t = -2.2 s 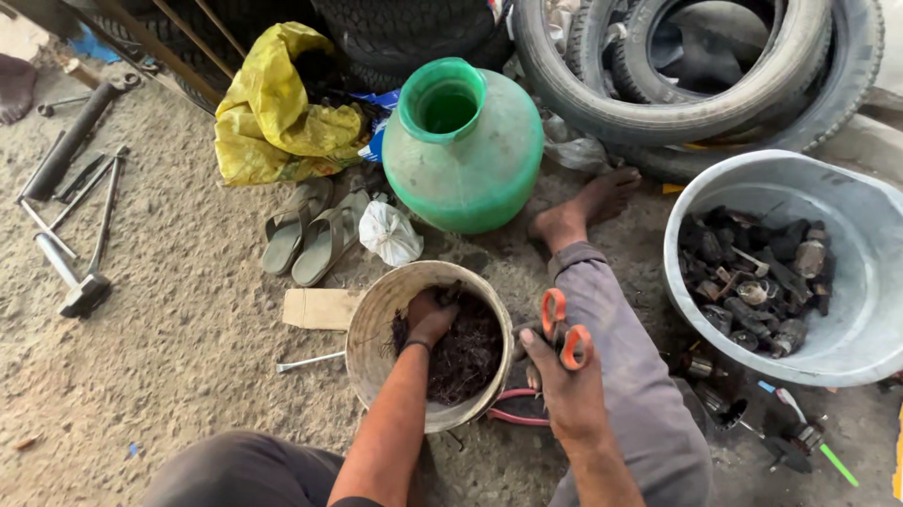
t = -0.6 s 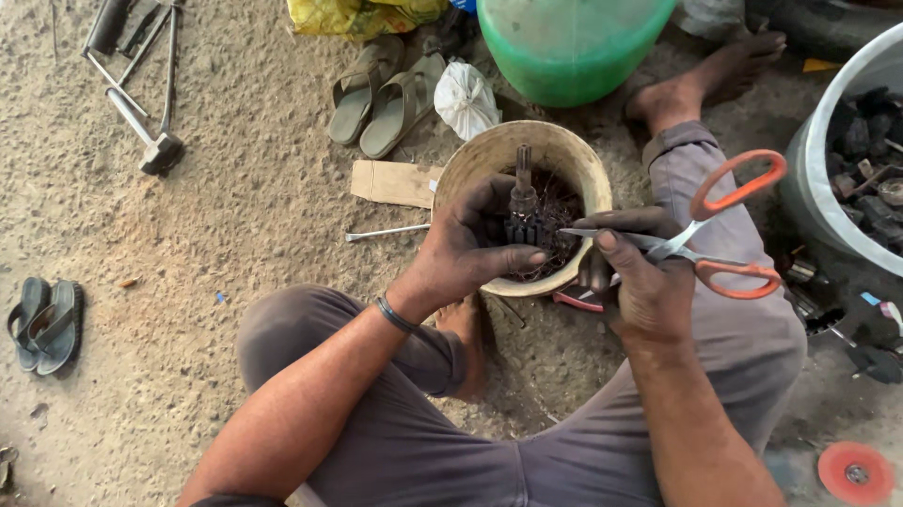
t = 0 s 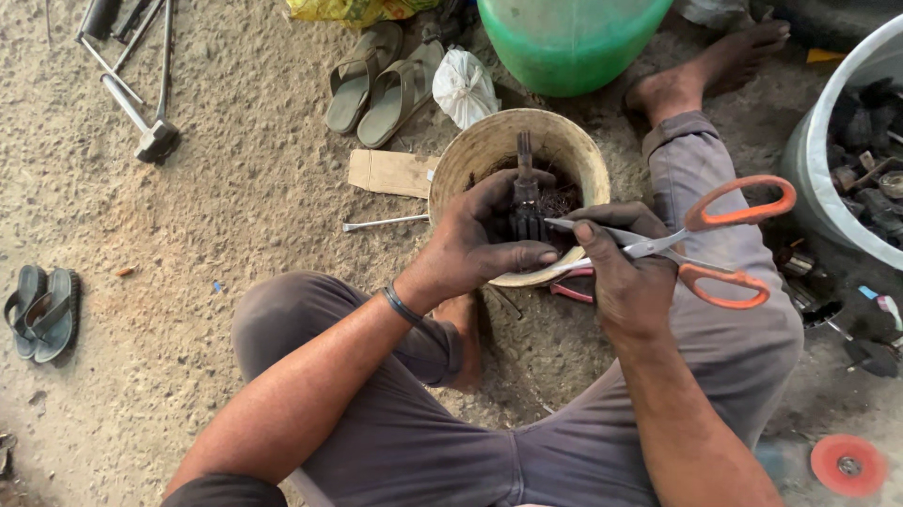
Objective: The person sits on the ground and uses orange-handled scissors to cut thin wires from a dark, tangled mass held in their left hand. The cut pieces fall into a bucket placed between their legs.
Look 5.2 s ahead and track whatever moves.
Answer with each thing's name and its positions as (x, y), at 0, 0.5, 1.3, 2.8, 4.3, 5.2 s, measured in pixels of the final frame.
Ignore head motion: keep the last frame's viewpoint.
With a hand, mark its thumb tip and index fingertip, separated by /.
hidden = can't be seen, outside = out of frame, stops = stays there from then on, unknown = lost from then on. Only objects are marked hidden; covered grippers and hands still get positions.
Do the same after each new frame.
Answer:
orange-handled scissors: (677, 242) (676, 240) (681, 246) (696, 253) (619, 205) (636, 235)
dark motor armature with wire windings: (526, 204) (535, 198) (545, 201) (536, 216) (485, 183) (557, 246)
left hand: (549, 256)/(550, 177) (544, 249)/(542, 180) (545, 242)/(542, 189) (554, 251)/(553, 188) (498, 191)/(493, 163) (546, 268)/(543, 244)
right hand: (579, 225)/(586, 216) (594, 224)/(598, 214) (587, 226)/(592, 223) (584, 231)/(593, 234) (575, 233)/(574, 221) (586, 253)/(584, 256)

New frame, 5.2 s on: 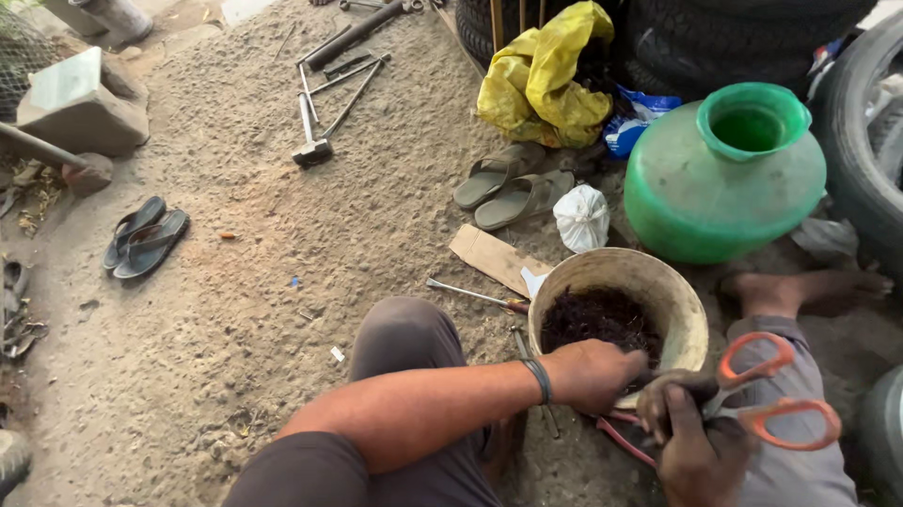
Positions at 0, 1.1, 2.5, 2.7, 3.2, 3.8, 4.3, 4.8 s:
orange-handled scissors: (736, 401) (697, 356) (744, 398) (739, 395) (773, 378) (725, 384) (787, 410) (756, 427)
dark motor armature with wire windings: (638, 377) (631, 302) (622, 319) (625, 307) (650, 322) (654, 336) (655, 328) (660, 301)
left hand: (621, 393)/(624, 369) (639, 318)/(633, 292) (638, 355)/(629, 314) (638, 338)/(634, 296) (644, 353)/(657, 312) (642, 364)/(663, 316) (643, 356)/(665, 312) (652, 331)/(666, 286)
right hand: (678, 396)/(676, 398) (654, 357)/(665, 372) (700, 381)/(714, 375) (692, 382)/(707, 377) (721, 364)/(726, 358) (685, 376)/(690, 365) (725, 383)/(716, 374) (692, 386)/(681, 371)

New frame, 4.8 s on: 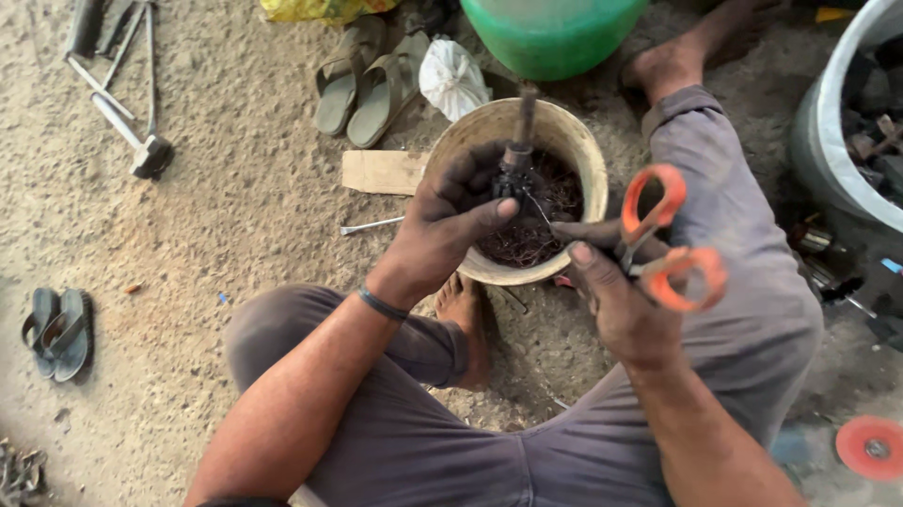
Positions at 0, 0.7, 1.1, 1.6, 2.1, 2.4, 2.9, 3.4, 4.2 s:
orange-handled scissors: (652, 253) (610, 265) (665, 219) (652, 171) (653, 195) (588, 232) (623, 178) (518, 231) (617, 227)
dark motor armature with wire windings: (514, 169) (428, 125) (461, 147) (526, 199) (452, 149) (376, 131) (467, 165) (491, 174) (515, 216)
left hand: (516, 209)/(515, 147) (402, 129)/(422, 97) (486, 170)/(478, 138) (535, 236)/(542, 187) (494, 170)/(459, 133) (425, 117)/(394, 111) (489, 186)/(479, 160) (490, 203)/(507, 169) (536, 251)/(511, 209)
right hand: (577, 245)/(566, 231) (554, 253)/(547, 239) (587, 225)/(593, 193) (594, 198)/(602, 195) (580, 210)/(586, 212) (540, 250)/(558, 243) (586, 194)/(588, 179) (517, 245)/(531, 238) (571, 235)/(602, 220)

